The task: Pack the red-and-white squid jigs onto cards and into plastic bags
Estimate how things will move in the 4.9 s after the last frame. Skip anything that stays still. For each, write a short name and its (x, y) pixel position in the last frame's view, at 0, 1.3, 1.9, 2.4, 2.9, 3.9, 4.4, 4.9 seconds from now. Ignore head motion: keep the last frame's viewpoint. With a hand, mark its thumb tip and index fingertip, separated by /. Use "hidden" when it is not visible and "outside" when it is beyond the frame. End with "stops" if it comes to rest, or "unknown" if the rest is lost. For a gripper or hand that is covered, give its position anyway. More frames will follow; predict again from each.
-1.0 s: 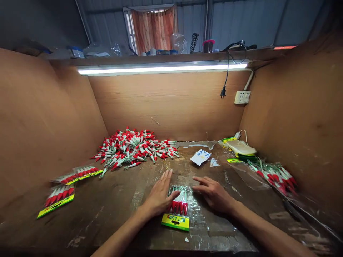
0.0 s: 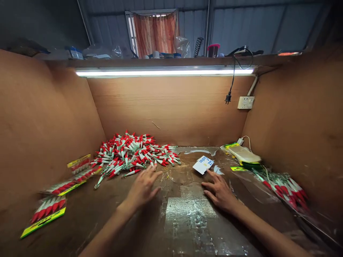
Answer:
white cardboard sleeve with blue lettering: (203, 165) (179, 198) (172, 200) (169, 195) (170, 195) (171, 193) (168, 195) (171, 195)
red-and-white squid jig: hidden hidden (174, 180) (170, 185) (167, 187) stops
red-and-white squid jig: hidden hidden hidden hidden hidden (176, 165) (169, 185) (169, 185)
left hand: (158, 186)/(162, 172) (168, 202)/(170, 175) (160, 201)/(163, 176) (159, 198)/(161, 170) stops
right hand: (207, 189)/(203, 183) (160, 154)/(163, 152) (179, 176)/(180, 177) (171, 186)/(170, 187) (168, 161)/(169, 163) (178, 162)/(179, 163) (169, 189)/(168, 189) (162, 153)/(163, 151)

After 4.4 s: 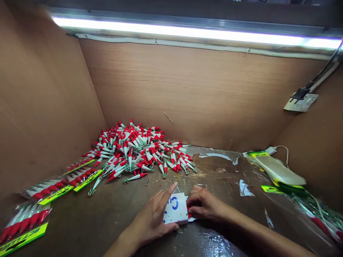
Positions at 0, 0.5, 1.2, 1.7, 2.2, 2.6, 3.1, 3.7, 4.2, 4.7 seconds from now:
red-and-white squid jig: hidden hidden (195, 176) (197, 180) (189, 204) (188, 207) stops
red-and-white squid jig: hidden hidden hidden hidden hidden hidden (177, 148) (202, 194) (191, 200) (189, 202)
left hand: (173, 227)/(176, 184) (175, 230)/(177, 186) (176, 229)/(178, 186) (176, 225)/(176, 182) (176, 228)/(176, 183) (176, 234)/(177, 185) (176, 232)/(177, 186) (175, 226)/(179, 187) (176, 227)/(180, 187) (176, 233)/(180, 188)
right hand: (189, 215)/(187, 215) (175, 155)/(177, 152) (196, 168)/(196, 170) (207, 185)/(204, 184) (187, 206)/(185, 208) (177, 157)/(178, 160) (174, 153)/(174, 151) (212, 199)/(211, 200) (194, 202)/(193, 201) (186, 175)/(181, 175)

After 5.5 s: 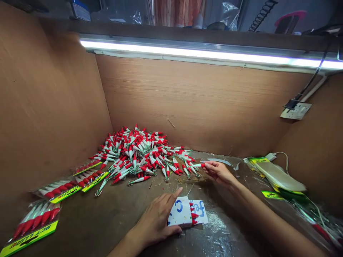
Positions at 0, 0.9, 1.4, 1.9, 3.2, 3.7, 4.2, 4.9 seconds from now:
white cardboard sleeve with blue lettering: (187, 213) (188, 212) (190, 212) (197, 215) (195, 222) (206, 219) (208, 219) (204, 227)
clear plastic bag with yellow header: (283, 204) (283, 204) (283, 204) (272, 193) hidden (163, 221) (164, 236) (160, 224)
red-and-white squid jig: (194, 222) (197, 222) (198, 221) (208, 227) hidden hidden hidden hidden
red-and-white squid jig: (194, 216) (197, 216) (198, 214) (206, 219) hidden hidden hidden hidden
red-and-white squid jig: (192, 209) (195, 210) (196, 209) (204, 214) hidden hidden hidden hidden
red-and-white squid jig: (191, 204) (194, 205) (195, 204) (202, 208) hidden hidden hidden hidden
red-and-white squid jig: (197, 166) (192, 200) (193, 199) (201, 203) hidden hidden hidden hidden
left hand: (179, 233)/(182, 190) (180, 229)/(182, 189) (182, 227)/(187, 198) (190, 219)/(190, 194) unknown
right hand: (206, 165)/(204, 165) (194, 200)/(193, 201) (215, 196)/(211, 189) (278, 202)/(272, 201) (178, 252)/(173, 207) (220, 240)/(214, 212) (227, 235)/(215, 198) (214, 246)/(208, 206)

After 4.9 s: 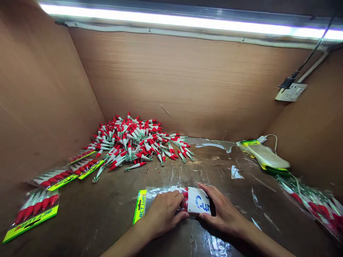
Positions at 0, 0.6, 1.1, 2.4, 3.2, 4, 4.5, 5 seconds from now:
white cardboard sleeve with blue lettering: (196, 201) (195, 200) (194, 201) (182, 173) (221, 157) stops
clear plastic bag with yellow header: (155, 202) (157, 202) (158, 206) (204, 222) (196, 219) (195, 204) (192, 202) (193, 206)
left hand: (187, 217)/(185, 204) (181, 196)/(181, 202) (189, 212)/(192, 214) (190, 195)/(201, 170) (178, 165)/(188, 159) (195, 191)/(194, 184) (194, 193)/(192, 191) (196, 192)/(191, 193)
right hand: (204, 216)/(199, 185) (204, 215)/(200, 184) (201, 216)/(192, 184) (195, 179)/(187, 159) (199, 174)/(196, 173) (198, 166)/(199, 170) (199, 163)/(197, 166) (197, 176)/(196, 178)

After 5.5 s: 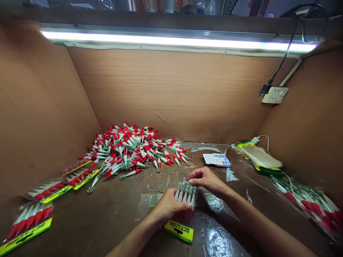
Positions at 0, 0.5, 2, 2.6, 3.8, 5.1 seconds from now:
clear plastic bag with yellow header: (182, 211) (179, 214) (190, 225) (193, 236) (190, 245) (49, 189)
left hand: (192, 207)/(189, 201) (190, 202)/(188, 197) (179, 187)/(186, 182) (191, 198)/(194, 193) (194, 226)/(197, 215) (108, 176)/(102, 162)
right hand: (189, 183)/(188, 182) (187, 187)/(186, 185) (234, 163)/(231, 166) (199, 205)/(199, 208) (203, 216)/(196, 213) (222, 183)/(213, 169)

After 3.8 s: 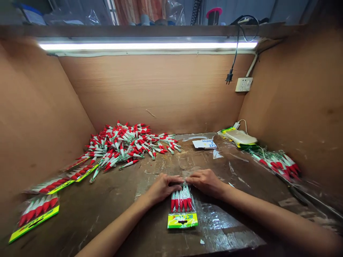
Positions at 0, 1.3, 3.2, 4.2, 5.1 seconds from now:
white cardboard sleeve with blue lettering: (204, 144) (204, 145) (170, 174) (170, 177) (170, 180)
clear plastic bag with yellow header: (182, 206) (57, 173) stops
red-and-white squid jig: hidden hidden (157, 147) (177, 173) (169, 182)
left hand: (183, 188)/(186, 181) (107, 161)/(101, 150) (158, 177)/(161, 163) (162, 185)/(160, 160) (162, 193)/(161, 163)
right hand: (191, 182)/(186, 182) (207, 159)/(200, 150) (160, 145)/(162, 147) (182, 169)/(183, 171) (157, 151)/(159, 151)

